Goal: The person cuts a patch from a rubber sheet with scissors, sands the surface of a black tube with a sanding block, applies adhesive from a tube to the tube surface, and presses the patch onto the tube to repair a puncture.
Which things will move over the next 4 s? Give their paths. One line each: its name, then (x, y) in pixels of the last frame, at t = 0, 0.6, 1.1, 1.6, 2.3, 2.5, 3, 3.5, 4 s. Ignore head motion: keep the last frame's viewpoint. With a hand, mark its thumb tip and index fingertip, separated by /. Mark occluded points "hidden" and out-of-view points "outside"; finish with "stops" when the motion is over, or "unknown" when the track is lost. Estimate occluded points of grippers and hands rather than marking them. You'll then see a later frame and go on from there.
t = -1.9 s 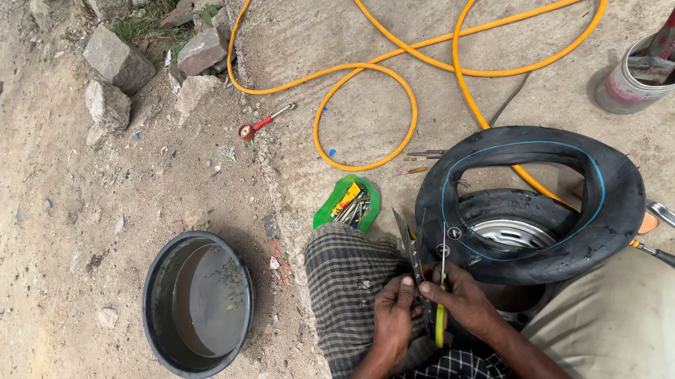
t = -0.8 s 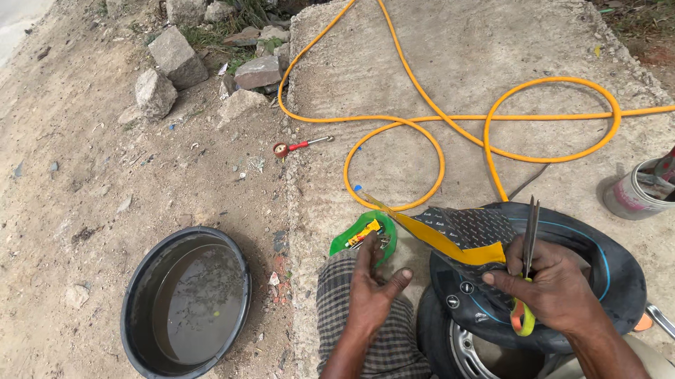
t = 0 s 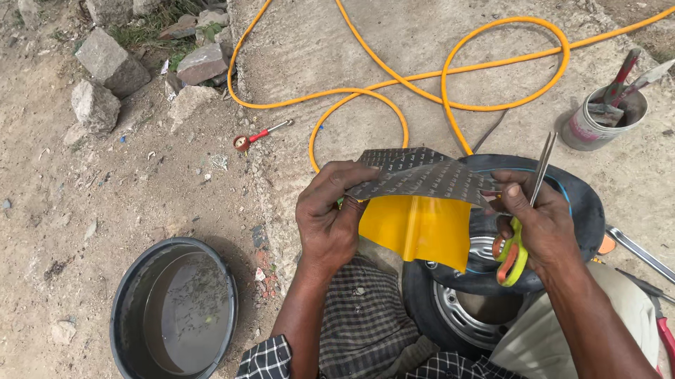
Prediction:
yellow-green handled scissors: (525, 216) (533, 170) (485, 245) (460, 232) (429, 210) (426, 211) (426, 210) (433, 209) (437, 204)
black and yellow rubber patch sheet: (417, 202) (447, 144) (413, 202) (410, 202) (398, 200) (397, 205) (396, 209) stops
left hand: (365, 194)/(375, 177) (414, 93)/(418, 81) (402, 260)/(407, 251) (386, 253)/(391, 251) (387, 262)/(378, 249) (390, 268)/(380, 256) (389, 268)/(380, 257) (384, 268)/(376, 258) (381, 272)/(377, 265)
right hand: (509, 189)/(502, 180) (514, 145)/(517, 138) (461, 217)/(459, 224) (428, 226)/(445, 215) (407, 212)/(419, 207) (407, 217)/(418, 211) (407, 220)/(418, 210) (408, 207)/(412, 202) (415, 197)/(415, 187)

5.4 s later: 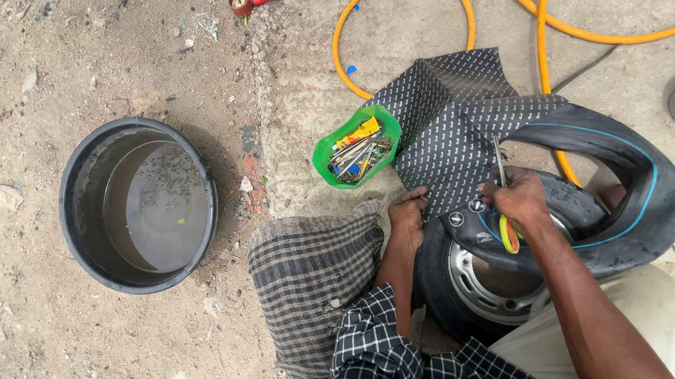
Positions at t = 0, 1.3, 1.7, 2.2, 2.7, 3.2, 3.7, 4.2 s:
yellow-green handled scissors: (504, 192) (533, 207) (534, 206) (534, 210) (535, 211) (534, 210) (536, 212) (657, 323)
black and yellow rubber patch sheet: (454, 126) (486, 120) (486, 123) (488, 125) (488, 128) (492, 128) (491, 131) (481, 131)
left hand: (430, 197)/(429, 180) (449, 183)/(444, 158) (452, 193)/(447, 166) (451, 199)/(444, 170) (452, 200)/(445, 167) (453, 194)/(452, 177) (451, 199)/(451, 180) (453, 203)/(456, 183)
right hand: (482, 184)/(486, 173) (518, 185)/(522, 185) (518, 184)/(522, 185) (520, 187)/(525, 184) (521, 188)/(527, 186) (517, 186)/(527, 183) (517, 188)/(526, 187) (627, 273)/(645, 262)

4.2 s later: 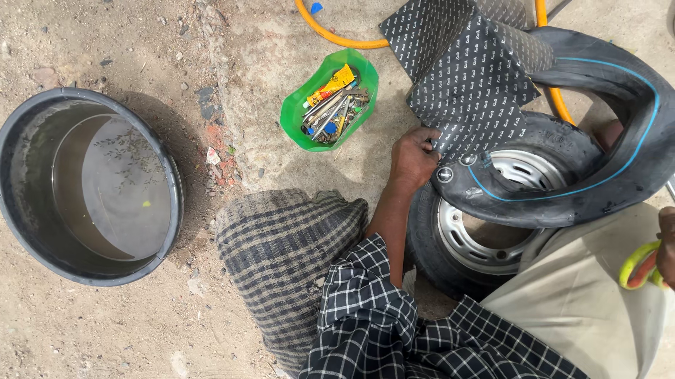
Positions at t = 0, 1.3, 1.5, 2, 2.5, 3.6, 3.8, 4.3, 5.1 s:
yellow-green handled scissors: (646, 263) (619, 227) (589, 177) (589, 148) (634, 221) (566, 105) (558, 92) (564, 117) (563, 109)
black and yellow rubber patch sheet: (466, 72) (464, 60) (463, 56) (463, 58) (455, 62) (465, 62) (470, 62) (483, 83) (481, 85)
right hand: (618, 216)/(636, 202) (614, 278)/(594, 264) (599, 238)/(560, 207) (567, 193)/(603, 160) (638, 259)/(674, 252) (537, 116)/(529, 117) (512, 126)/(516, 130) (514, 140)/(518, 138) (506, 130)/(512, 126)

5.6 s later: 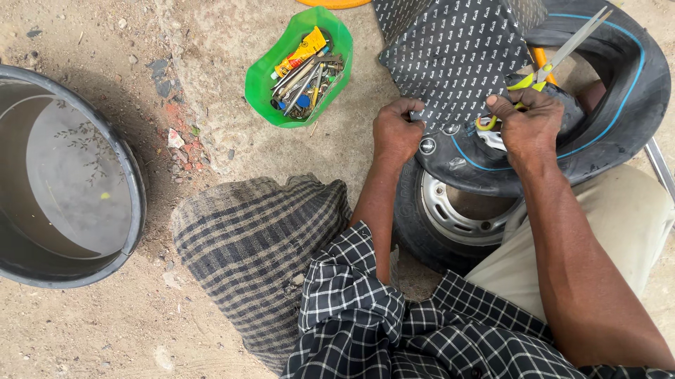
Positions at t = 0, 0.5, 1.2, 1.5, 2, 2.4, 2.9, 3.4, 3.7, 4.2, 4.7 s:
yellow-green handled scissors: (543, 74) (546, 76) (541, 67) (548, 70) (552, 71) (559, 68) (561, 68) (550, 74) (534, 93) (532, 76) (509, 160)
left hand: (423, 123)/(423, 104) (433, 125)/(431, 105) (426, 122)/(429, 100) (434, 122)/(434, 99) (427, 125)/(431, 103) (427, 125)/(431, 105) (427, 126)/(432, 105) (429, 128)/(434, 106) (430, 126)/(435, 107) (432, 126)/(437, 107) (435, 124)/(442, 106)
right hand: (486, 94)/(491, 95) (490, 92)/(494, 91) (488, 97)/(491, 98) (492, 96)/(496, 96) (496, 94)/(502, 92) (500, 90)/(508, 88) (500, 92)/(511, 88) (499, 93)/(502, 99) (490, 108)/(495, 109) (474, 113)/(493, 119) (499, 189)/(528, 135)

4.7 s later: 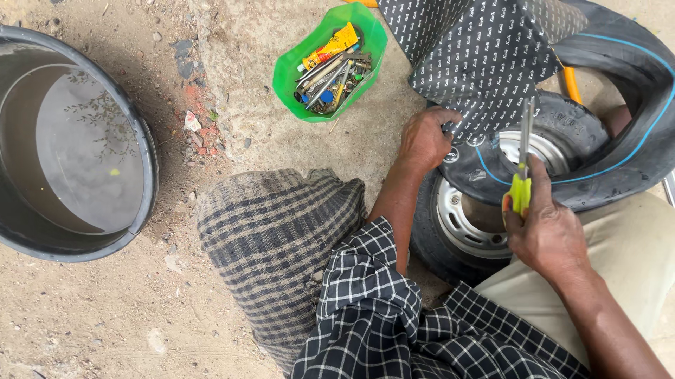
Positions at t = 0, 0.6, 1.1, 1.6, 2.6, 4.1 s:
yellow-green handled scissors: (521, 179) (483, 177) (444, 169) (513, 210) (493, 179) (480, 165)
black and yellow rubber patch sheet: (480, 58) (480, 43) (477, 39) (481, 35) (470, 41) (467, 38)
left hand: (449, 136)/(458, 118) (449, 137)/(461, 116) (445, 136)/(463, 114) (455, 138)/(465, 114) (453, 138)/(454, 114) (447, 129)/(443, 101)
right hand: (508, 206)/(542, 156) (531, 193)/(494, 194) (430, 203)/(427, 193) (513, 242)/(506, 229) (505, 203)/(494, 203) (491, 192)/(483, 191)

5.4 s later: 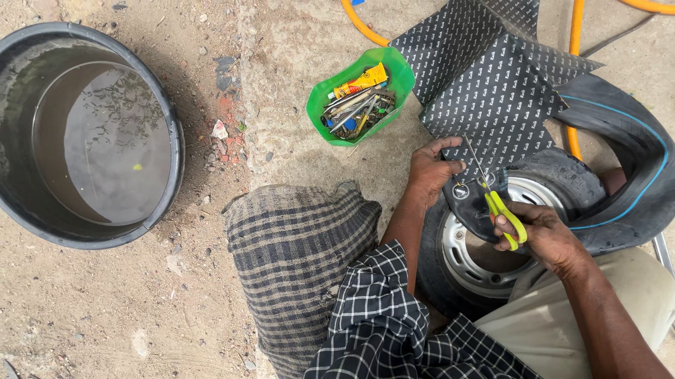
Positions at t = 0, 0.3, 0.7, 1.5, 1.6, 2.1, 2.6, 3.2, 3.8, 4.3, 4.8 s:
yellow-green handled scissors: (488, 191) (488, 191) (488, 190) (487, 185) (487, 185) (607, 199) (565, 150) (556, 165) (531, 166) (508, 167) (510, 169)
black and yellow rubber patch sheet: (488, 84) (489, 82) (486, 81) (484, 80) (484, 80) (495, 70) (504, 84) (511, 100) (502, 99) (496, 103) (499, 105)
left hand: (464, 167)/(462, 140) (465, 168)/(463, 141) (462, 169)/(461, 142) (463, 166)/(456, 129) (463, 167)/(456, 130) (464, 147)/(462, 116) (466, 155)/(482, 126) (468, 153)/(475, 135) (461, 159)/(472, 140) (460, 158)/(472, 139) (453, 152)/(472, 137)
right hand: (499, 219)/(492, 211) (496, 222)/(490, 212) (495, 219)/(491, 206) (500, 211)/(490, 208) (498, 213)/(488, 207) (569, 225)/(567, 207) (512, 165)/(544, 151) (507, 178)/(539, 165) (479, 179)/(523, 169) (471, 184)/(508, 173) (471, 185)/(508, 175)

